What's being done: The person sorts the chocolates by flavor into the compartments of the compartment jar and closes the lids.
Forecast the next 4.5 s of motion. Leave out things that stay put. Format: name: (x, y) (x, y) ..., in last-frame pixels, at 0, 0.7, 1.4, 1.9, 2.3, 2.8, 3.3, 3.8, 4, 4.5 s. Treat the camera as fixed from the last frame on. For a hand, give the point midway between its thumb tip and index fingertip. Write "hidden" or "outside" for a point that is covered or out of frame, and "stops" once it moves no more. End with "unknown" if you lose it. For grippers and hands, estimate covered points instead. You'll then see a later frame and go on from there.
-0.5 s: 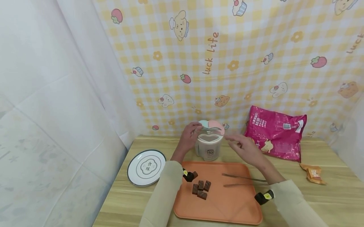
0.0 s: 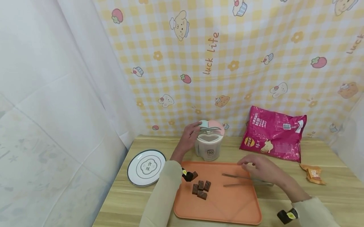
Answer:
metal tongs: (240, 181) (240, 181) (240, 180) (239, 182) (236, 178) (227, 181) (225, 183) stops
right hand: (239, 167) (246, 183) (246, 183) (245, 184) (243, 181) (234, 183) (230, 186) stops

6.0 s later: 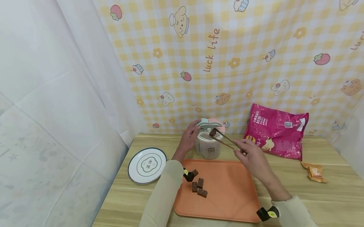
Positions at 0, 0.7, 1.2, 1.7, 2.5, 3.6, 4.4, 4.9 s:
metal tongs: (229, 143) (229, 144) (229, 144) (229, 144) (226, 175) (222, 192) (222, 193) (223, 187)
right hand: (233, 146) (233, 149) (233, 149) (233, 150) (232, 178) (226, 195) (227, 195) (230, 190)

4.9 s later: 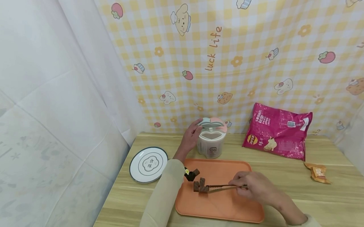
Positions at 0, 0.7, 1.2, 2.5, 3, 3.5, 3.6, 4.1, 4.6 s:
metal tongs: (225, 187) (229, 167) (231, 146) (228, 142) (228, 143) (227, 145) (227, 147) (222, 167) (219, 179)
brown chocolate piece: (204, 189) (208, 164) (210, 138) (209, 135) hidden hidden hidden hidden hidden
right hand: (231, 190) (238, 169) (239, 151) (234, 147) (234, 147) (233, 149) (233, 152) (227, 169) (224, 180)

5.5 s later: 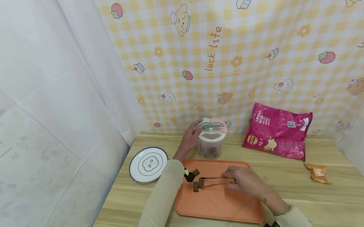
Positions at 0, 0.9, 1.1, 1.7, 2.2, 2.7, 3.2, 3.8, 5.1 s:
metal tongs: (218, 182) (224, 167) (228, 159) (230, 143) (228, 142) (229, 142) (229, 142) (229, 143) (214, 180)
brown chocolate piece: (201, 183) (205, 167) (208, 158) (212, 136) (211, 134) (212, 135) (212, 135) hidden hidden
right hand: (223, 183) (231, 169) (235, 163) (237, 147) (235, 147) (235, 147) (235, 147) (235, 147) (218, 183)

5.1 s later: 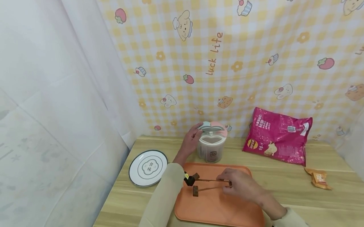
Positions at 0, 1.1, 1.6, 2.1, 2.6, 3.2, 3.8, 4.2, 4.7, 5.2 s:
metal tongs: (214, 184) (213, 189) (214, 189) (219, 176) (226, 161) (229, 147) stops
brown chocolate piece: (195, 191) (196, 191) (197, 190) (201, 175) (207, 155) (212, 139) (215, 137) (213, 138) (213, 138) hidden
right hand: (219, 186) (217, 190) (218, 190) (225, 179) (232, 164) (235, 153) (237, 151) (236, 151) stops

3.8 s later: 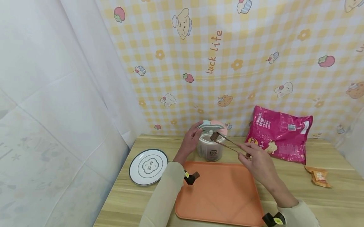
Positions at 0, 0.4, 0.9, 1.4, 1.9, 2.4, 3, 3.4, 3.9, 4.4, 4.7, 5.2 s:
metal tongs: (230, 145) (230, 145) (229, 144) (229, 145) (228, 145) (222, 159) (214, 171) stops
right hand: (237, 150) (236, 150) (236, 150) (234, 149) (234, 150) (226, 162) (218, 172) (216, 173) (215, 175) (215, 176) (215, 176) (218, 176)

